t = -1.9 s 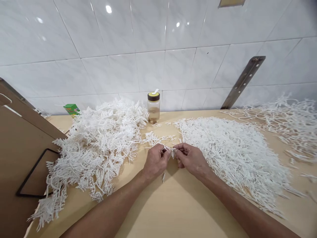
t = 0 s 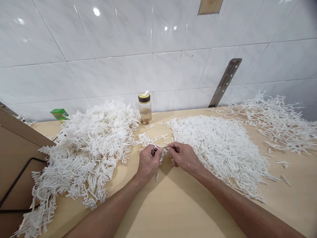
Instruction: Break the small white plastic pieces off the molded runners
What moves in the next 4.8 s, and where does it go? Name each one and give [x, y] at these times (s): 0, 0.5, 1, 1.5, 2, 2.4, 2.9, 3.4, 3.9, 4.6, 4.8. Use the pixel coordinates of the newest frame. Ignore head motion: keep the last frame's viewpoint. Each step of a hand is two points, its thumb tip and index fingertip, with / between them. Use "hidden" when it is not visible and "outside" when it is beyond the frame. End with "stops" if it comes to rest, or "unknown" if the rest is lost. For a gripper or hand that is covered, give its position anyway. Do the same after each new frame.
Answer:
right hand: [168, 148]/[166, 151] [174, 145]/[172, 147] [168, 147]/[165, 148] [166, 146]/[167, 151] [166, 150]/[167, 151] [165, 147]/[166, 151] [166, 149]/[167, 151] [165, 149]/[168, 152] [169, 150]/[168, 148] [165, 148]/[166, 151] [167, 149]/[168, 152]

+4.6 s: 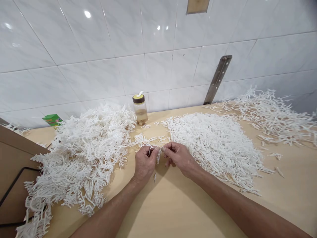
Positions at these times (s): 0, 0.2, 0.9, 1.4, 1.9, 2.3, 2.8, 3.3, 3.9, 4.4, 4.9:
right hand: [161, 148]/[163, 151] [163, 149]/[165, 152] [175, 142]/[176, 144] [161, 148]/[163, 153] [166, 150]/[165, 152] [175, 141]/[175, 144] [163, 150]/[163, 153] [163, 150]/[165, 156] [163, 153]/[164, 156] stops

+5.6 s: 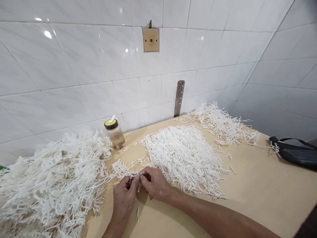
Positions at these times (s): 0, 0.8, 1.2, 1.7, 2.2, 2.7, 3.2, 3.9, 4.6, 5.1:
right hand: [141, 178]/[139, 180] [142, 179]/[144, 181] [145, 170]/[147, 173] [147, 165]/[147, 172] [139, 177]/[141, 181] [141, 180]/[142, 183] [141, 182]/[144, 185] [140, 178]/[141, 180] [140, 180]/[141, 183] [141, 182]/[142, 183]

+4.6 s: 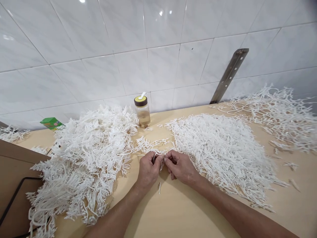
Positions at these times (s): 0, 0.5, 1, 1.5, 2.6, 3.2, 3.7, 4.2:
white plastic branched runner: [161, 157] [162, 158] [159, 158] [160, 156] [153, 156] [151, 154] [177, 170] [188, 188]
small bunch of loose white plastic pieces: [146, 144] [146, 144] [146, 144] [146, 144] [146, 144] [146, 144] [151, 152] [155, 160]
left hand: [162, 155]/[159, 162] [161, 156]/[159, 165] [159, 150]/[156, 159] [162, 152]/[159, 162] [150, 147]/[153, 153] [144, 145]/[149, 152] [177, 176]/[181, 177] [184, 195]/[186, 194]
right hand: [165, 159]/[164, 162] [165, 161]/[166, 162] [169, 151]/[172, 153] [165, 157]/[163, 159] [181, 148]/[180, 147] [160, 187]/[161, 184] [172, 151]/[173, 159] [162, 170]/[163, 168]

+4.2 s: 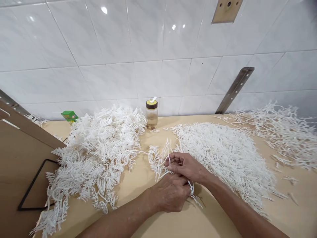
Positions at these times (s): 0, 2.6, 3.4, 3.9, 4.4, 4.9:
white plastic runner with leafy sprigs: hidden hidden [139, 152] [150, 140] [163, 143] [162, 152]
left hand: [185, 193]/[187, 193] [158, 155]/[161, 150] [164, 158]/[170, 144] [152, 146]/[149, 135] [151, 146]/[154, 146] [163, 155]/[166, 144]

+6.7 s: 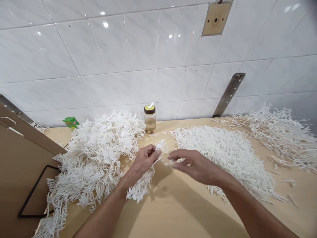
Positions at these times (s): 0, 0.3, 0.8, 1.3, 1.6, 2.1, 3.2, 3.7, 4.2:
white plastic runner with leafy sprigs: [145, 177] [151, 184] [151, 186] [149, 188] [150, 189] [149, 190] [151, 193] [148, 196] [149, 195]
left hand: [164, 151]/[157, 158] [170, 162]/[162, 165] [171, 163]/[167, 160] [169, 157]/[168, 161] [169, 155]/[165, 162] [168, 155]/[164, 162] [170, 161]/[168, 164] [168, 166]/[172, 164] [170, 164]/[171, 166]
right hand: [174, 163]/[167, 159] [176, 152]/[172, 149] [174, 156]/[175, 160] [173, 157]/[173, 158] [174, 155]/[174, 160] [173, 155]/[172, 160] [174, 159]/[172, 160] [174, 162]/[172, 162] [172, 163]/[171, 164]

